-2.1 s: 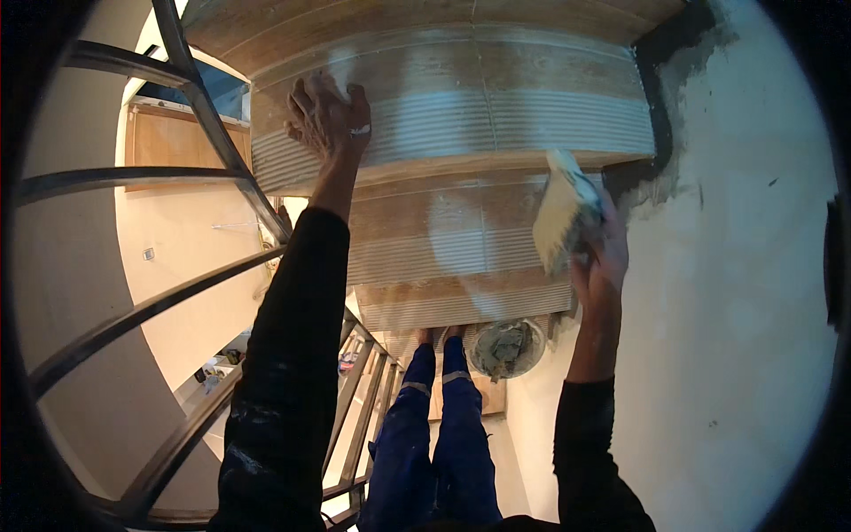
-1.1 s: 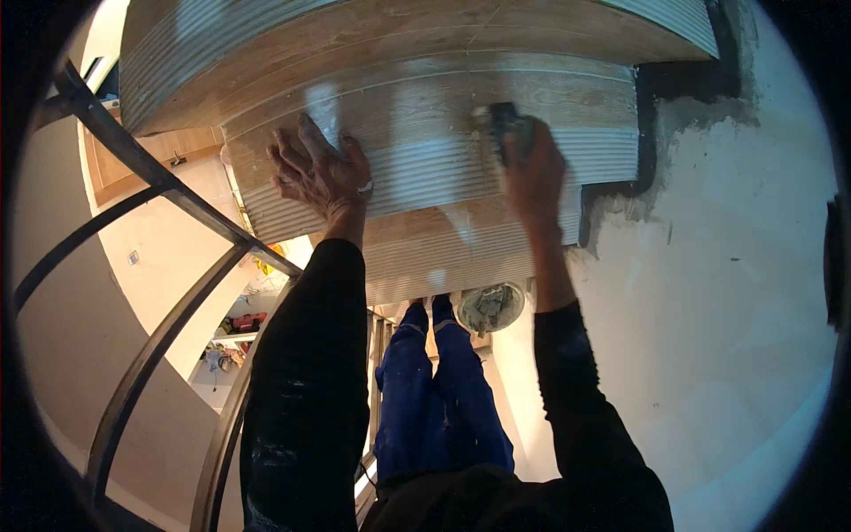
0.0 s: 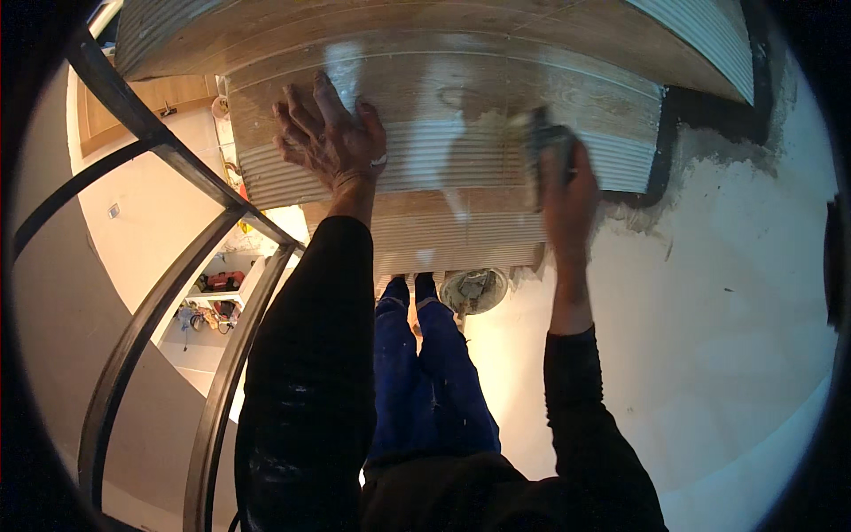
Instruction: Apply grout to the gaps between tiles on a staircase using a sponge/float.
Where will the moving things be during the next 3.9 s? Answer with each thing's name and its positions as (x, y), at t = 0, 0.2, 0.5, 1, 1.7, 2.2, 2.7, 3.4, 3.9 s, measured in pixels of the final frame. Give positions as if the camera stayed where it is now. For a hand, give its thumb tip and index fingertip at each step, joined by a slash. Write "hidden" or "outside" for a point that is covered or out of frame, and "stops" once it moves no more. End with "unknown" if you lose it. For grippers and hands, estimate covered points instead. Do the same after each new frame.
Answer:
rectangular grout float: (544, 156) (521, 118) (492, 185) (568, 130) (533, 205) (532, 136) (553, 118) (511, 279) (483, 311)
right hand: (539, 152)/(548, 133) (529, 121)/(540, 104) (504, 189)/(494, 153) (583, 144)/(565, 116) (553, 203)/(541, 173) (548, 149)/(545, 116) (554, 118)/(567, 112) (537, 279)/(512, 256) (507, 315)/(489, 297)

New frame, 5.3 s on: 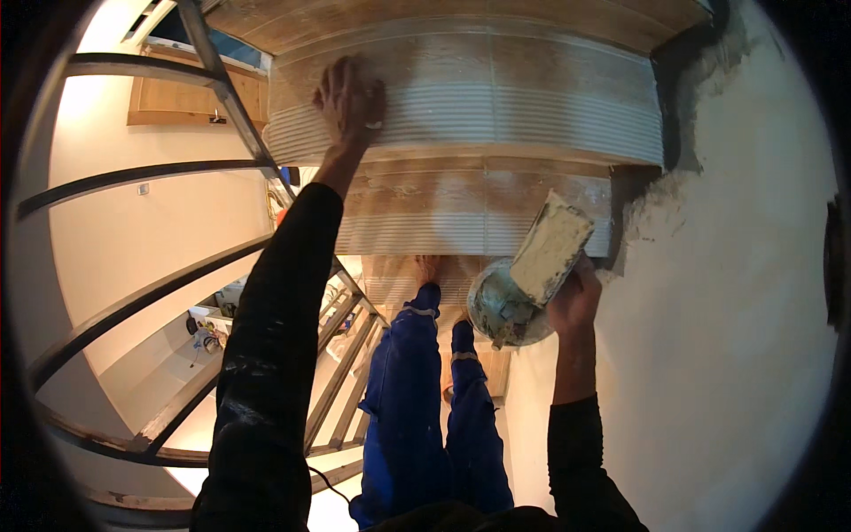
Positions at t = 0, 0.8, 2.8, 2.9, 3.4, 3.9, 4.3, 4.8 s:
rectangular grout float: (551, 247) (515, 332) (562, 298) (558, 301) (516, 381) (504, 337) (516, 349) (514, 388)
left hand: (380, 78)/(358, 50) (417, 118)/(411, 119) unknown
right hand: (580, 258)/(561, 232) (534, 338)/(525, 318) (571, 321)/(575, 294) (569, 326)/(574, 298) (527, 386)/(526, 368) (503, 345)/(504, 332) (516, 358)/(523, 345) (512, 396)/(517, 385)

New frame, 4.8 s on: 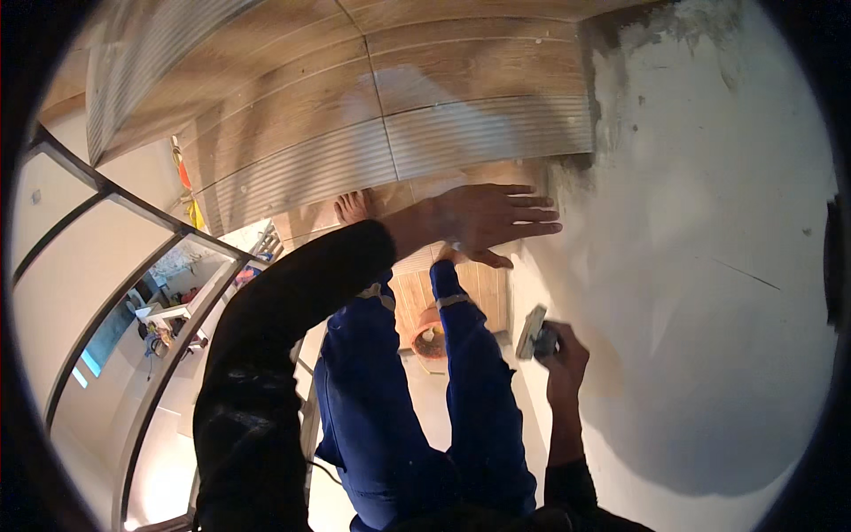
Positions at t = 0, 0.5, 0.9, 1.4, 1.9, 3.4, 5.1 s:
rectangular grout float: (536, 334) (524, 363) (543, 367) (557, 329) (525, 301) (478, 107) (420, 123)
left hand: (488, 196)/(497, 138) (533, 112)/(521, 57) (532, 111)/(536, 97) (486, 264)/(486, 259) (547, 215)/(565, 185) (280, 110)/(237, 103) (282, 110)/(239, 101)
right hand: (537, 356)/(542, 326) (526, 382)/(530, 352) (543, 386)/(549, 356) (556, 342)/(567, 313) (524, 323)/(540, 287) (482, 131)/(470, 97) (424, 146)/(415, 114)

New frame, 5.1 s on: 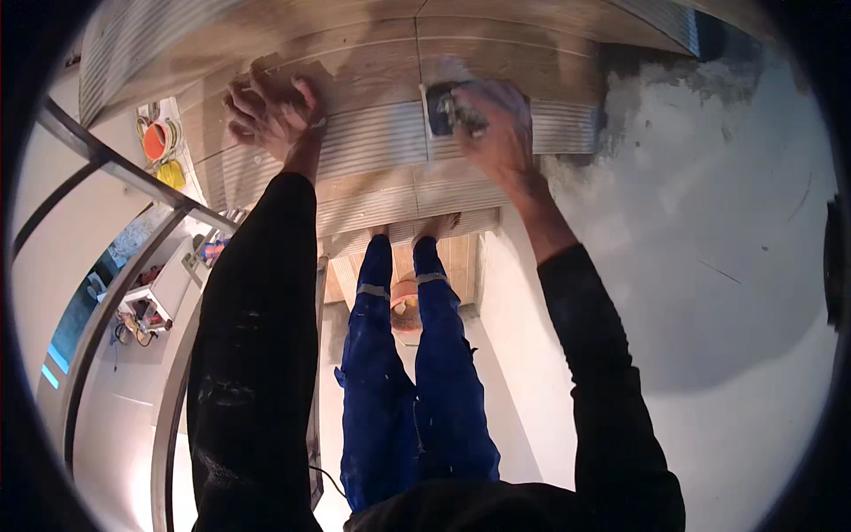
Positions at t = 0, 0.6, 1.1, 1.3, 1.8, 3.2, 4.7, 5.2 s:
rectangular grout float: (453, 109) (437, 86) (420, 141) (502, 101) (416, 108) (477, 81) (424, 159) (832, 264)
right hand: (453, 131)/(452, 100) (433, 97)/(451, 91) (434, 141)/(430, 115) (488, 116)/(494, 98) (417, 135)/(412, 105) (460, 91)/(475, 75) (431, 166)/(429, 140) unknown

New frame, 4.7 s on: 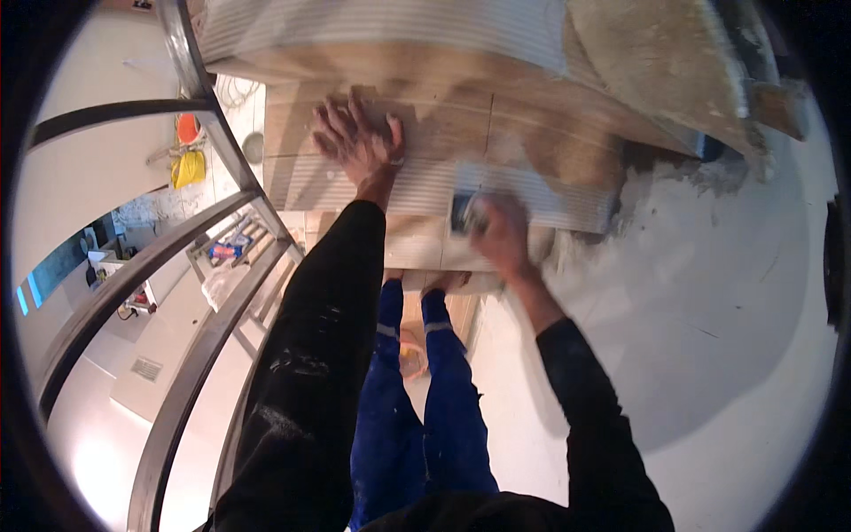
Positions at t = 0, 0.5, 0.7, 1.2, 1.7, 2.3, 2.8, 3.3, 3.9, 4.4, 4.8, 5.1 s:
rectangular grout float: (471, 214) (785, 295) (741, 63) (607, 27) (705, 38) (774, 231) (707, 338) (628, 379) (586, 445) (689, 192) hidden hidden
grout bucket with trowel inside: (665, 73) (665, 73) (665, 73) (665, 73) (665, 73) (668, 27) (708, 44) (743, 97) (610, 237) (617, 206) stops
left hand: (391, 117)/(348, 89) (394, 37)/(373, 8) outside outside outside outside outside (689, 71)/(638, 45) (542, 261)/(531, 230) (497, 121)/(472, 135) outside outside
right hand: (475, 221)/(479, 199) (794, 298)/(796, 230) (765, 69)/(748, 43) (618, 24)/(620, 23) (734, 36)/(704, 18) (793, 236)/(783, 186) (732, 349)/(740, 296) (664, 386)/(649, 335) (636, 449)/(604, 390) (687, 228)/(698, 176) unknown

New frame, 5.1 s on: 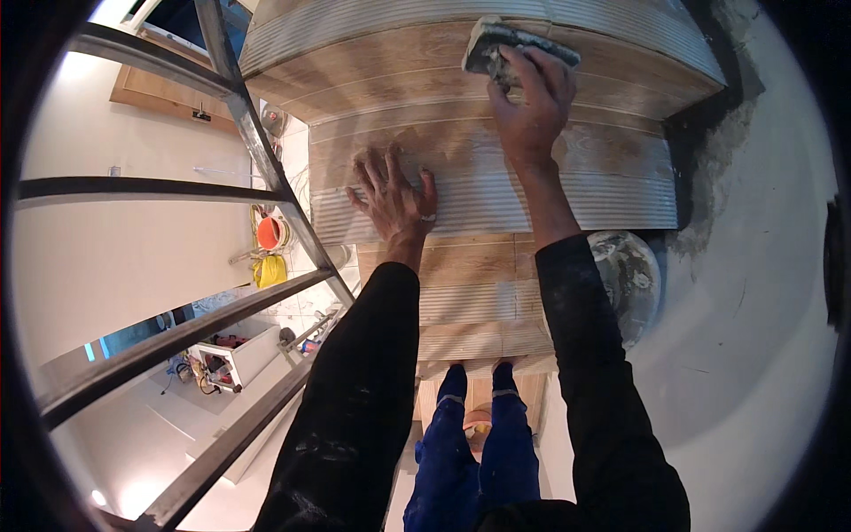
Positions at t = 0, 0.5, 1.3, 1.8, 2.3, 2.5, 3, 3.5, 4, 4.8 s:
rectangular grout float: (516, 52) (466, 60) (460, 53) (474, 46) (415, 50) (461, 61) (376, 94) (486, 99) (383, 75) (403, 57)
right hand: (499, 83)/(504, 52) (465, 78)/(487, 48) (462, 71)/(489, 40) (457, 79)/(452, 50) (424, 72)/(446, 30) (456, 54)/(479, 25) (380, 100)/(390, 66) (493, 118)/(492, 85) (386, 102)/(404, 59) (410, 75)/(444, 49)

